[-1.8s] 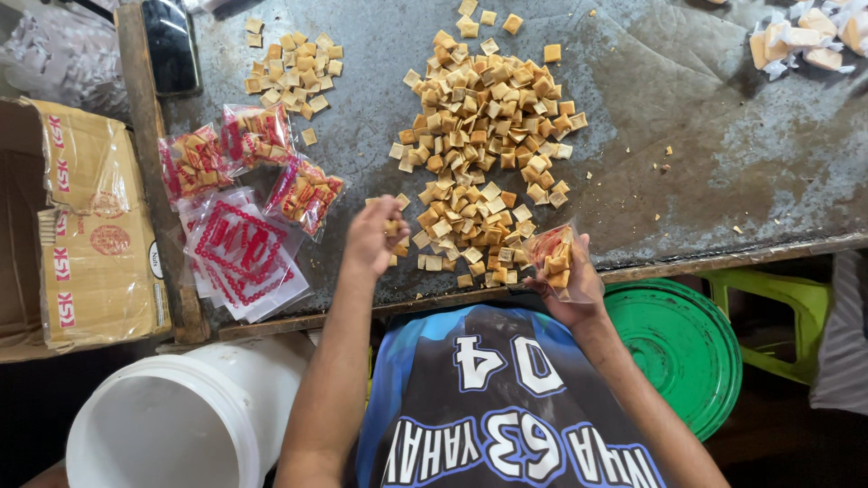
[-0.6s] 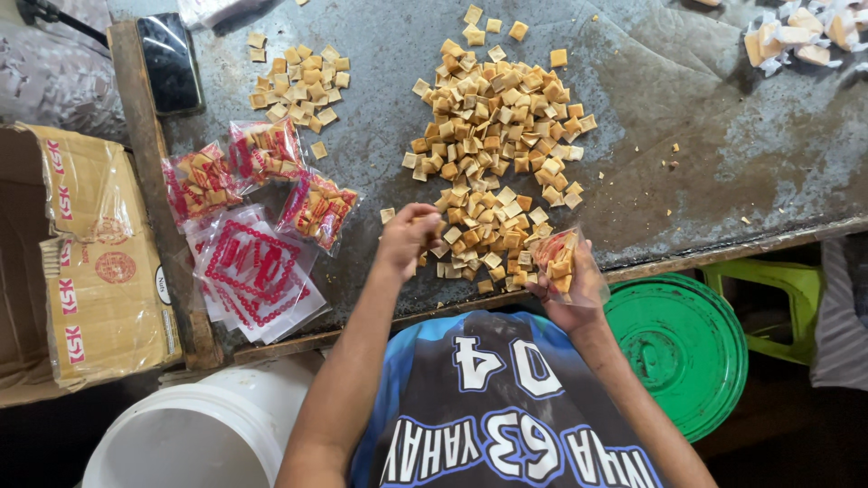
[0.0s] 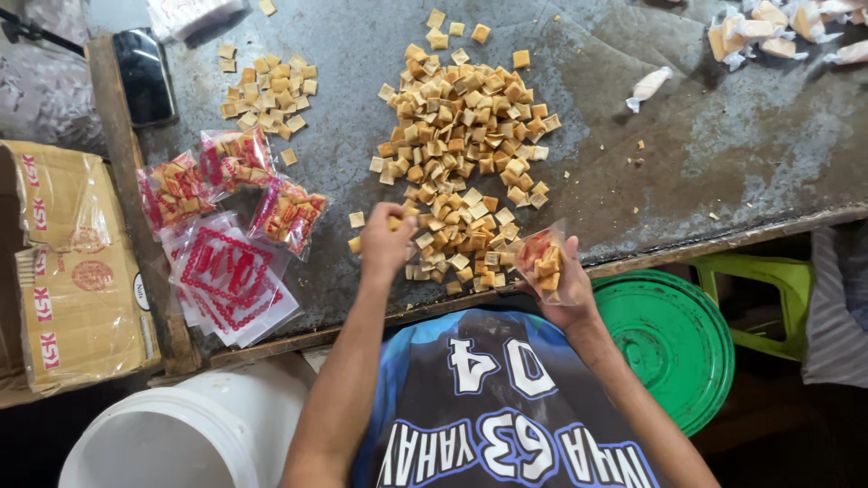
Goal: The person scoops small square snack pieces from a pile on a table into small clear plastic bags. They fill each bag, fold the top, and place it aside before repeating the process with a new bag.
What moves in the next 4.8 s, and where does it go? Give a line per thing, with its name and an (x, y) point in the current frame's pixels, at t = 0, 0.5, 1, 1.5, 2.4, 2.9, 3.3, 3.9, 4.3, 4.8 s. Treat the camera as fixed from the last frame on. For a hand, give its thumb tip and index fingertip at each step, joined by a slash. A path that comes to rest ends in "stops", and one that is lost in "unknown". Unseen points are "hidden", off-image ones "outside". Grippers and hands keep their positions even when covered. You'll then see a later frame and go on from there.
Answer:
clear red-printed plastic bag of crackers: (542, 263) (518, 239) (543, 256) (529, 255) (528, 251) (529, 251) (512, 251) (513, 253) (518, 251) (532, 250)
handful of square crackers: hidden hidden hidden (397, 194) (371, 209) (356, 219) (385, 212) (375, 214) (369, 216) (361, 217)
left hand: (415, 222)/(407, 212) (525, 266)/(510, 243) (424, 149)/(426, 142) (404, 203)/(402, 188) (397, 225)/(399, 217) (348, 203)/(348, 203) (402, 216)/(387, 211) (392, 230)/(392, 222) (385, 229)/(380, 223) (355, 218)/(359, 212)
right hand: (576, 236)/(539, 246) (543, 226)/(517, 227) (567, 236)/(532, 246) (551, 249)/(520, 249) (553, 238)/(520, 239) (550, 236)/(520, 242) (539, 237)/(508, 240) (541, 240)/(506, 243) (544, 237)/(512, 240) (556, 236)/(526, 242)

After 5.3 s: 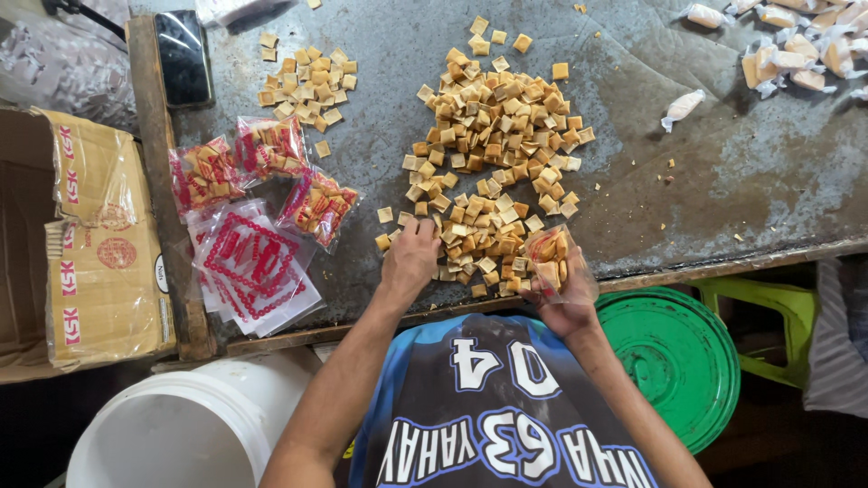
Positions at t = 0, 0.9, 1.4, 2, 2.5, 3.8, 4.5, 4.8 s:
clear red-printed plastic bag of crackers: (551, 260) (545, 267) (532, 256) (573, 268) (560, 271) (565, 265) (551, 269) (555, 271)
handful of square crackers: hidden hidden hidden hidden hidden (405, 209) (396, 200) (391, 196)
left hand: (439, 243)/(430, 232) (464, 224)/(456, 212) (498, 223)/(498, 201) (495, 132)/(500, 121) (450, 185)/(453, 177) (412, 214)/(411, 200) (433, 215)/(429, 208) (385, 175)/(388, 174)
right hand: (578, 248)/(546, 250) (572, 258)/(542, 258) (566, 241)/(531, 238) (600, 261)/(553, 255) (585, 268)/(537, 266) (589, 262)/(546, 265) (574, 266)/(536, 269) (575, 270)/(537, 272)

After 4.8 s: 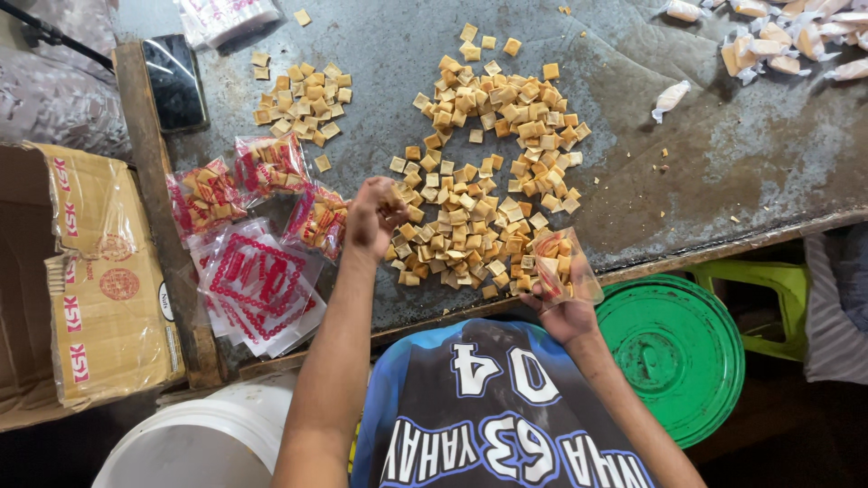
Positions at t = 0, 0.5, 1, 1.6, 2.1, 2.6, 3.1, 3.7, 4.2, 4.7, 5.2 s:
clear red-printed plastic bag of crackers: (560, 264) (576, 266) (572, 265) (559, 265) (545, 250) (547, 252) (562, 264) (540, 259) (550, 258) (571, 254) (572, 259)
handful of square crackers: (395, 201) (410, 183) (406, 168) (403, 152) (412, 165) hidden hidden hidden hidden hidden hidden
handful of square crackers: hidden hidden hidden hidden hidden hidden hidden (407, 182) (407, 200) (408, 218) (413, 181)
left hand: (387, 181)/(389, 179) (425, 184)/(419, 179) (432, 169)/(423, 160) (418, 155)/(411, 140) (434, 172)/(426, 157) (563, 274)/(561, 244) (458, 143)/(450, 105) (420, 182)/(418, 175) (400, 178)/(405, 171) (426, 220)/(416, 212) (424, 175)/(418, 166)
right hand: (580, 261)/(543, 267) (598, 261)/(562, 266) (598, 260)/(563, 265) (590, 262)/(558, 262) (583, 249)/(549, 238) (574, 245)/(537, 234) (600, 266)/(560, 254) (575, 258)/(535, 251) (584, 259)/(547, 250) (603, 256)/(567, 246) (603, 262)/(568, 252)

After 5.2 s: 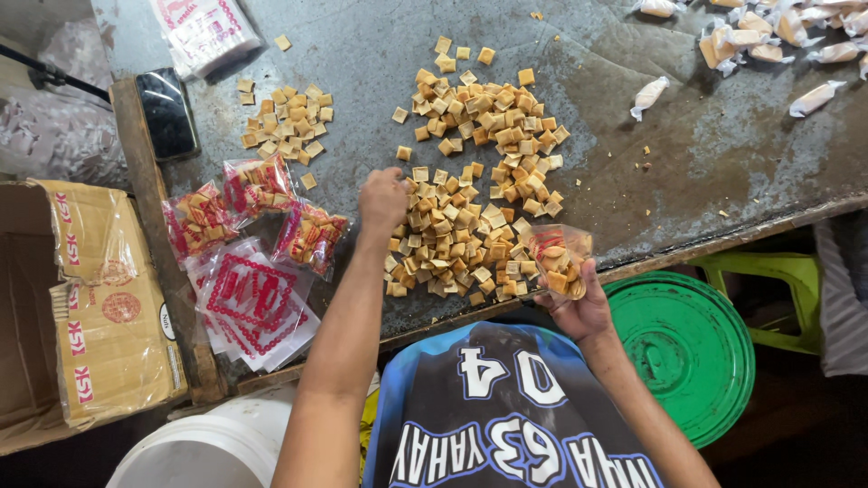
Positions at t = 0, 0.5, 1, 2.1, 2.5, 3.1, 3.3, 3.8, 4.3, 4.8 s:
clear red-printed plastic bag of crackers: (560, 260) (555, 268) (558, 264) (532, 251) (537, 256) (507, 228) (501, 228) (492, 218) (476, 232) (467, 246)
handful of square crackers: (398, 192) (401, 157) (384, 157) hidden hidden hidden hidden hidden hidden hidden
left hand: (410, 185)/(405, 177) (399, 144)/(394, 145) (396, 150)/(386, 143) (523, 257)/(549, 227) (515, 270)/(544, 225) (497, 195)/(497, 213) (490, 183)/(500, 202) (479, 205)/(480, 221) (447, 201)/(452, 218) (480, 252)/(474, 224)
right hand: (592, 261)/(556, 253) (589, 270)/(554, 261) (593, 265)/(557, 256) (547, 248)/(524, 227) (561, 266)/(530, 233) (565, 248)/(508, 194) (516, 214)/(509, 198) (527, 204)/(518, 209) (518, 224)/(497, 219) (488, 244)/(485, 240)

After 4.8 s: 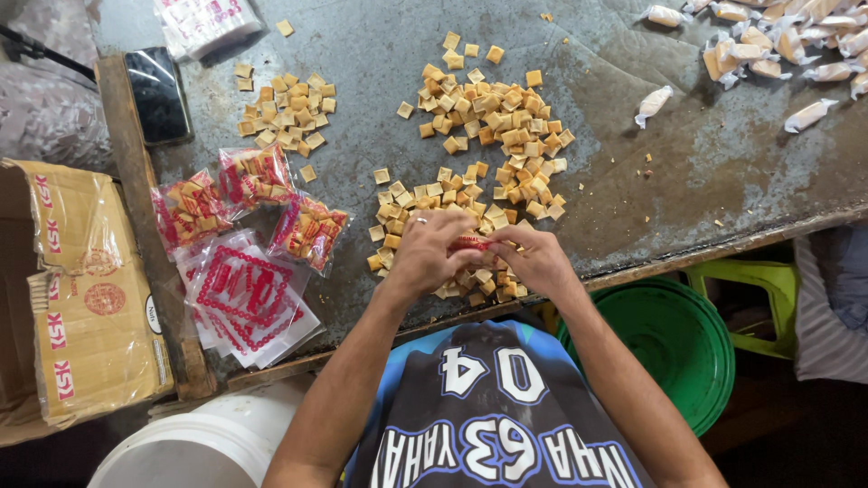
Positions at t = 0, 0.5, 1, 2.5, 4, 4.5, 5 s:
clear red-printed plastic bag of crackers: (471, 248) (364, 211) (276, 222) (268, 222) stops
clear plastic bag with red print: (240, 285) (240, 285) hidden (421, 196) (462, 218) (485, 219) (490, 225)
left hand: (483, 254)/(477, 225) (344, 210)/(343, 213) (251, 212)/(239, 211) (398, 207)/(401, 213) (504, 234)/(513, 215) (495, 234)/(500, 189) (465, 239)/(492, 198)
right hand: (491, 246)/(488, 242) (488, 235)/(485, 231) (484, 247)/(481, 244) (500, 217)/(489, 209) (489, 230)/(499, 221) (486, 232)/(487, 227) (523, 210)/(480, 202)

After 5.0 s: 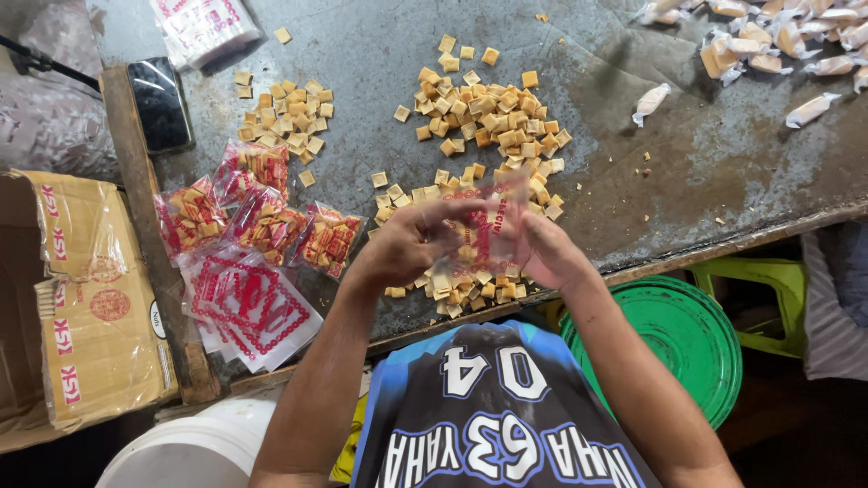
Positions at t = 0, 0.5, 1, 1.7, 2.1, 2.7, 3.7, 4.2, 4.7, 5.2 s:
clear plastic bag with red print: (486, 225) (536, 222) (589, 241) (569, 249) (560, 249) (551, 247) (552, 251) (564, 254) (566, 252) (533, 250)
handful of square crackers: hidden hidden hidden (430, 213) hidden hidden hidden (460, 184) (448, 197) hidden
left hand: (458, 239)/(485, 199) (437, 206)/(438, 185) (457, 243)/(453, 237) (433, 202)/(437, 199) (474, 221)/(468, 207) (445, 257)/(441, 254) (449, 201)/(444, 188) (470, 191)/(468, 179) (459, 196)/(461, 188) (526, 258)/(533, 250)
right hand: (517, 210)/(474, 202) (558, 221)/(547, 225) (612, 252)/(606, 244) (594, 256)/(584, 256) (585, 256)/(575, 260) (576, 251)/(568, 252) (576, 253)/(567, 254) (590, 257)/(580, 260) (589, 257)/(580, 258) (562, 250)/(548, 251)

